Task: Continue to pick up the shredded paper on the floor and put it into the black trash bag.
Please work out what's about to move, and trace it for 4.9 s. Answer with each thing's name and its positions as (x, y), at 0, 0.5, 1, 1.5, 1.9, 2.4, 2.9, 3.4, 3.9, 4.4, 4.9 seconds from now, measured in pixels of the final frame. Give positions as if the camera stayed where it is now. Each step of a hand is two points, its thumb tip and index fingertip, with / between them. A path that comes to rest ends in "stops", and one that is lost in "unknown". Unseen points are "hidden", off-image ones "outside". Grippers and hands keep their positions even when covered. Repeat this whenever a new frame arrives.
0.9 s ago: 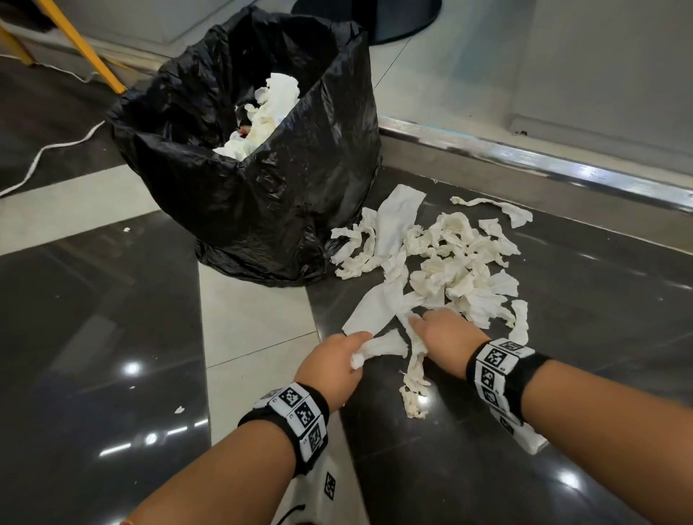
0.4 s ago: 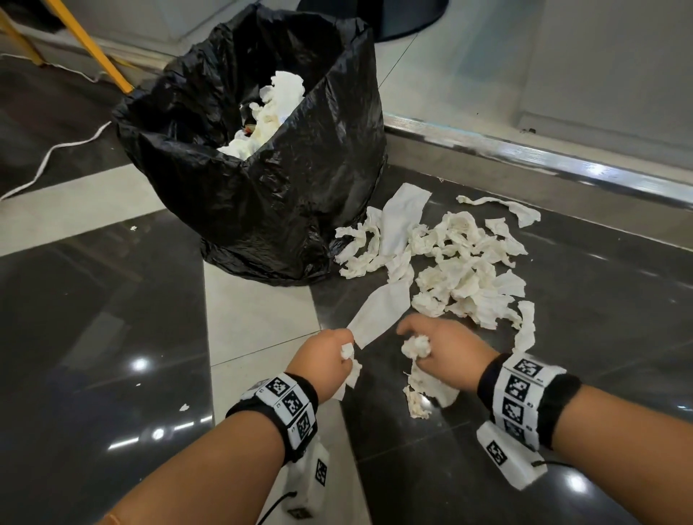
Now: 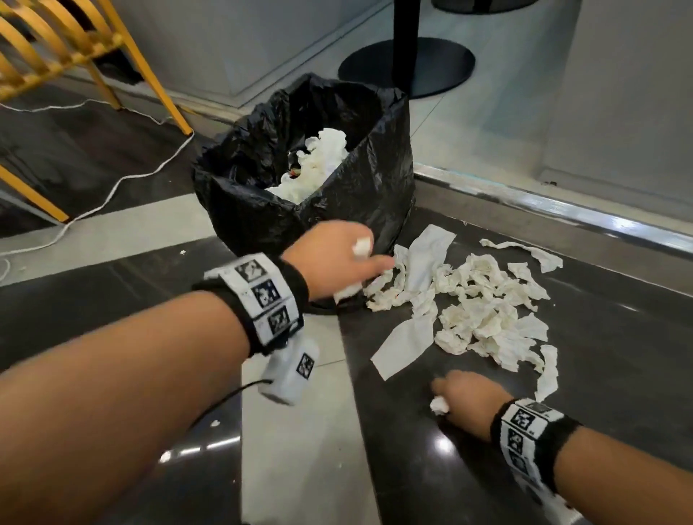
crumpled handful of white paper: (440, 405) (492, 181) hidden hidden hidden hidden hidden hidden hidden hidden hidden
bunch of wide white paper strips: (417, 287) (417, 287) (417, 287) (417, 287) (417, 287) (417, 287) (417, 287) (416, 297) (407, 291) (406, 282) (399, 290)
large bunch of shredded white paper: (489, 308) (489, 308) (489, 308) (482, 308) (481, 299) (503, 287) (482, 306) (472, 309) (475, 309) (486, 292) (468, 299)
left hand: (395, 266)/(361, 271) (310, 83)/(289, 89) (275, 156)/(269, 159) (358, 215)/(354, 219) (462, 223)/(455, 227) (465, 382)/(487, 370) (459, 369)/(451, 373) (421, 388)/(431, 346) (411, 339)/(410, 342) (407, 310)/(422, 287) (411, 288)/(409, 271)
right hand: (442, 404)/(433, 390) (464, 172)/(468, 167) (312, 95)/(360, 57) (481, 325)/(466, 297) (491, 259)/(502, 278) (525, 287)/(537, 288) (537, 365)/(527, 361) (461, 362)/(445, 326) (472, 317)/(482, 320) (470, 291)/(481, 298) (463, 301)/(453, 300)

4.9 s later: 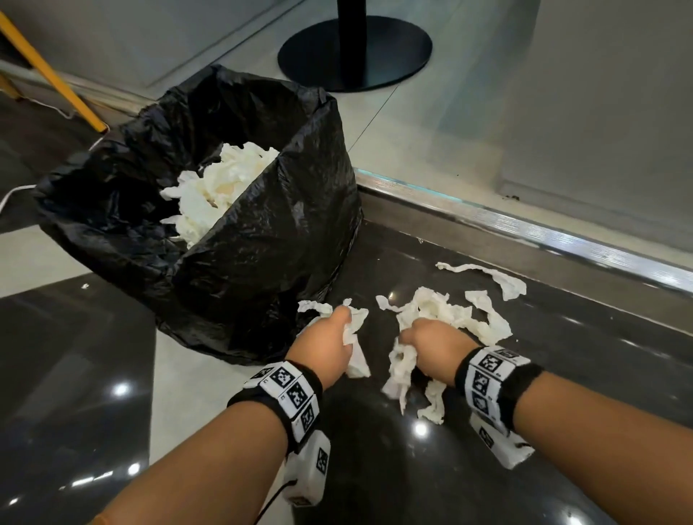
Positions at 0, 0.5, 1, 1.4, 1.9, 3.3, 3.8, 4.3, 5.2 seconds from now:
bunch of wide white paper strips: (342, 330) (332, 380) (319, 332) (356, 337) (366, 355) (320, 344) (183, 85) (242, 158) hidden
large bunch of shredded white paper: (422, 336) (422, 339) (395, 348) (412, 339) (420, 338) (478, 322) (453, 239) hidden (165, 173)
left hand: (351, 336)/(349, 313) (334, 393)/(333, 378) (315, 363)/(344, 307) (364, 363)/(353, 354) (375, 360)/(368, 340) (352, 322)/(329, 331) outside/(150, 24) (225, 204)/(247, 178) outside
right hand: (413, 348)/(402, 344) (423, 336)/(420, 316) (386, 363)/(373, 349) (404, 347)/(408, 327) (416, 341)/(419, 339) (483, 310)/(477, 299) unknown

